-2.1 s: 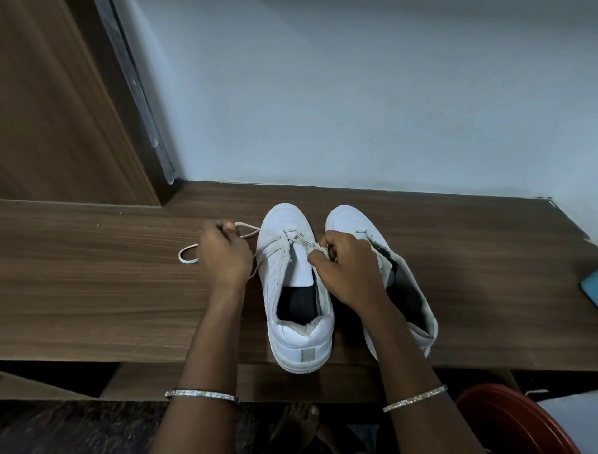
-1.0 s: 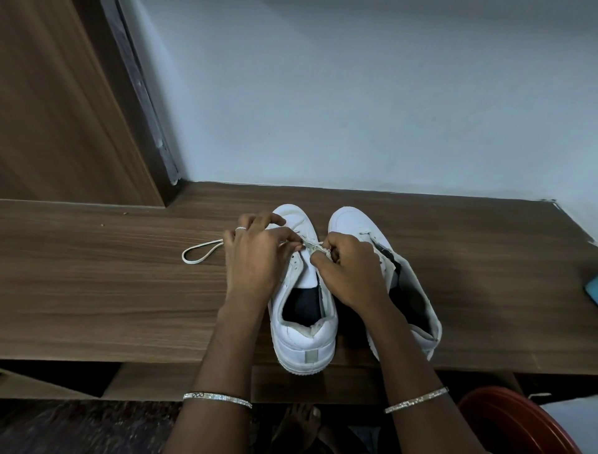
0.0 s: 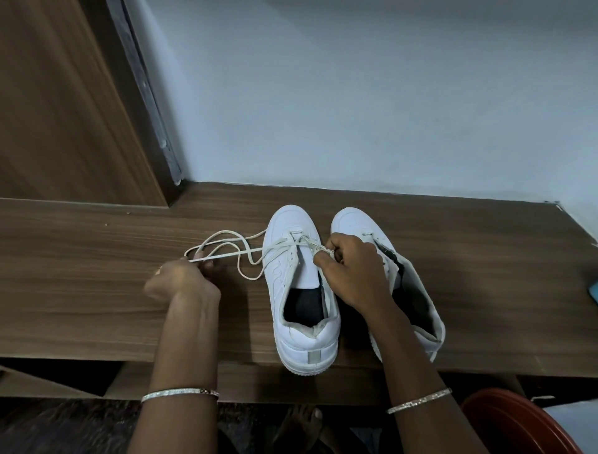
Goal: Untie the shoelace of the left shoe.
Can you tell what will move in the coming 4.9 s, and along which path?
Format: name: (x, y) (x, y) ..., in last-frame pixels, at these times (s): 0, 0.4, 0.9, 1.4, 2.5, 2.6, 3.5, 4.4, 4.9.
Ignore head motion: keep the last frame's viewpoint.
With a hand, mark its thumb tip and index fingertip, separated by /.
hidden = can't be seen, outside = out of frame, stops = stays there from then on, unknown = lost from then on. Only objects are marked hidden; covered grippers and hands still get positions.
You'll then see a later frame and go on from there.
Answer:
off-white shoelace: (238, 251) (206, 250) (213, 250) (236, 238) (204, 253) (206, 253) (205, 251) (210, 257) (288, 242)
left hand: (178, 264)/(177, 264) (270, 231)/(271, 231) (288, 244)/(283, 246) (249, 218)/(234, 225) (285, 250)/(277, 247) (289, 249)/(277, 250) (281, 250)/(271, 258) stops
right hand: (320, 252)/(331, 261) (321, 253)/(332, 261) (320, 252)/(330, 261) (319, 253)/(327, 260) (296, 250)/(296, 246) (300, 247)/(299, 244) (302, 238)/(301, 243) (293, 251)/(293, 246) (371, 214)/(369, 213)

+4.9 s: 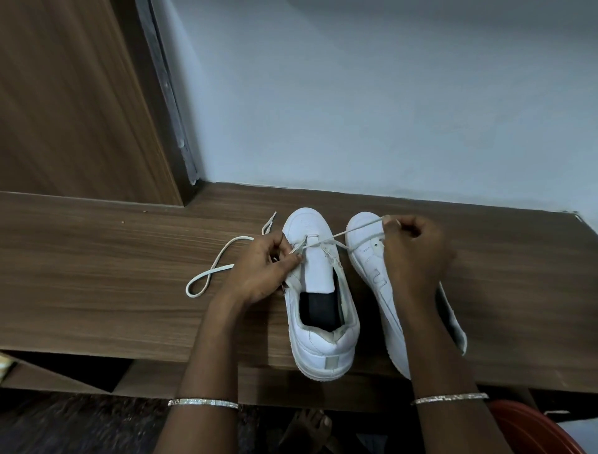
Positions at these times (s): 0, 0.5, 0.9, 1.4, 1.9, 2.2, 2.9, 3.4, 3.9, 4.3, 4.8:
off-white shoelace: (304, 245) (230, 254) (306, 245) (228, 255) (302, 245) (301, 241) (268, 228) (216, 269) (262, 252) (272, 248) (258, 249)
left hand: (299, 253)/(288, 261) (303, 253)/(288, 260) (301, 253)/(288, 261) (302, 253)/(290, 260) (303, 252)/(290, 262) (284, 234)/(286, 239) (255, 225)/(265, 225) (285, 238)/(270, 254) (241, 206)/(243, 228) (286, 249)/(277, 254) (228, 209)/(231, 225)
right hand: (390, 219)/(387, 218) (311, 247)/(309, 245) (388, 211)/(384, 214) (309, 253)/(308, 240) (395, 216)/(391, 216) (358, 230)/(357, 215) (335, 248)/(330, 238) (341, 248)/(336, 236) (343, 249)/(337, 236) (347, 250)/(341, 236) (348, 250)/(342, 235)

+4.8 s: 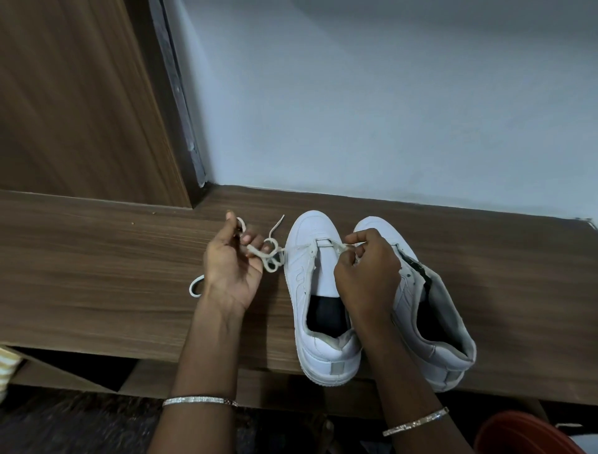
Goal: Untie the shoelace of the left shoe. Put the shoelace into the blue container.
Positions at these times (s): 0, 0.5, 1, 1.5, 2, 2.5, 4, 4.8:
off-white shoelace: (266, 253) (269, 244) (243, 249) (295, 245) (344, 254) (388, 235) outside outside
left hand: (237, 213)/(240, 228) (282, 232)/(275, 256) (221, 213)/(209, 245) (291, 186)/(271, 224) (325, 255)/(315, 233) (427, 293)/(421, 339) outside outside
right hand: (356, 255)/(350, 239) (356, 254)/(350, 240) (354, 253)/(351, 239) (286, 271)/(280, 222) (377, 245)/(366, 229) outside outside outside

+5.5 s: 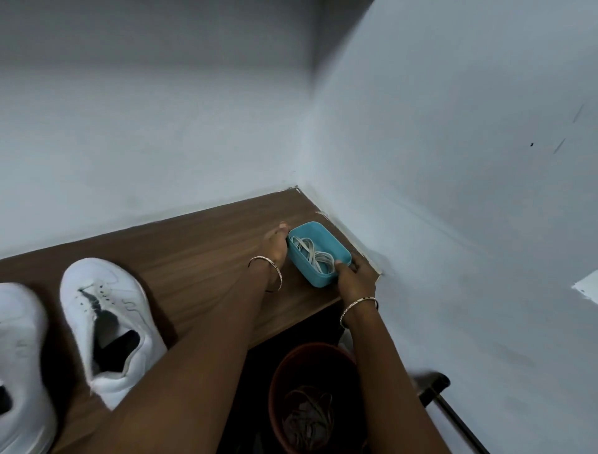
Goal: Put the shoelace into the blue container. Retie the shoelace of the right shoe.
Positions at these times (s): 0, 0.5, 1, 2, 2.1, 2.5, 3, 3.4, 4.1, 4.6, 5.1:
blue plastic container: (318, 254) (239, 294) (220, 309) (188, 321) stops
white shoelace: (320, 258) (320, 258) (320, 258) (225, 288) (217, 272) (139, 248) (132, 266) (132, 273) (105, 284) (104, 322) (59, 305)
left hand: (285, 224)/(299, 234) (191, 245)/(212, 273) (175, 262)/(185, 267) (154, 284)/(164, 282) (162, 280)/(168, 275) (126, 292)/(139, 319) outside outside (15, 278)/(12, 312) (12, 290)/outside (58, 287)/(77, 296)
right hand: (338, 260)/(342, 251) (261, 297)/(271, 285) (252, 303)/(270, 288) (233, 276)/(240, 290) (220, 266)/(221, 278) (136, 254)/(123, 248) (164, 272)/(154, 257) (172, 268)/(159, 254) (144, 265)/(135, 262) (120, 256)/(128, 268) (88, 237)/(65, 263)

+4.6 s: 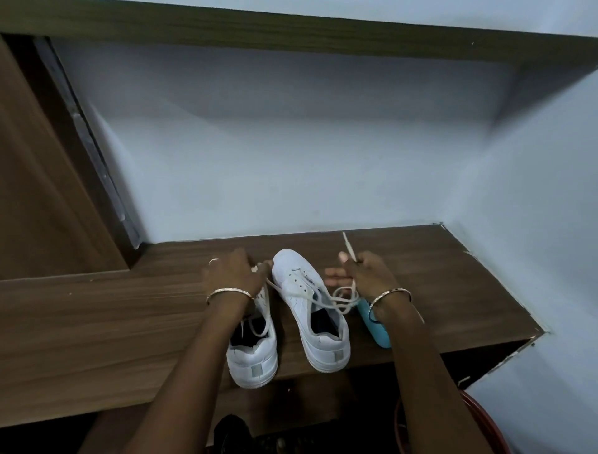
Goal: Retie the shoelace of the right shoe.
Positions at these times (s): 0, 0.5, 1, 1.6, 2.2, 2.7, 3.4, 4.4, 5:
white shoelace: (329, 298) (306, 278) (296, 292) (288, 307) (287, 321) (286, 329) (303, 283) (307, 285) (311, 278)
left hand: (269, 260)/(255, 271) (297, 265)/(303, 274) (270, 247)/(271, 251) (288, 250)/(294, 251) (297, 273)/(299, 277) (300, 282)/(303, 285) (310, 288)/(301, 283) (274, 286)/(271, 276) (284, 258)/(275, 269)
right hand: (340, 253)/(343, 263) (328, 235)/(310, 250) (330, 251)/(328, 258) (304, 261)/(306, 266) (316, 277)/(325, 289) (321, 283)/(323, 296) (314, 284)/(312, 282) (341, 272)/(338, 270) (357, 253)/(350, 261)

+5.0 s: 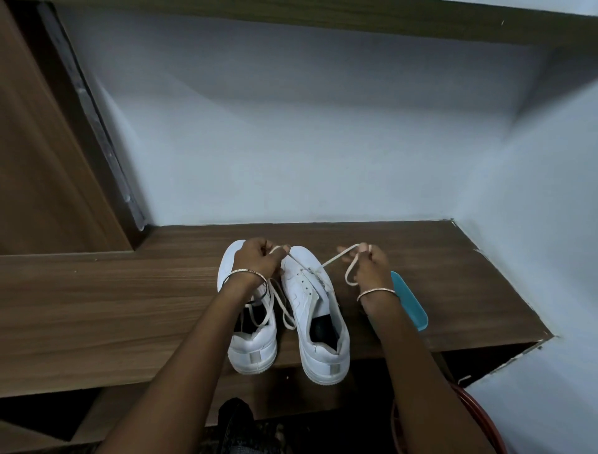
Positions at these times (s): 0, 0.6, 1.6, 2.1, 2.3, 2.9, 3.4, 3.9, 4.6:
white shoelace: (313, 269) (298, 264) (298, 256) (336, 244) (334, 247) (292, 266) (334, 259) (315, 251) (335, 278)
left hand: (287, 247)/(278, 258) (309, 236)/(315, 249) (292, 254)/(301, 246) (274, 245)/(273, 257) (273, 229)/(275, 244) (291, 209)/(303, 218) (307, 265)/(314, 273) (317, 244)/(319, 248) (300, 285)/(299, 285)
right hand: (361, 245)/(354, 253) (306, 265)/(302, 250) (303, 262)/(307, 236) (363, 244)/(358, 243) (363, 254)/(361, 250) (297, 264)/(290, 282) (365, 232)/(357, 233) (306, 258)/(303, 263) (362, 236)/(361, 236)

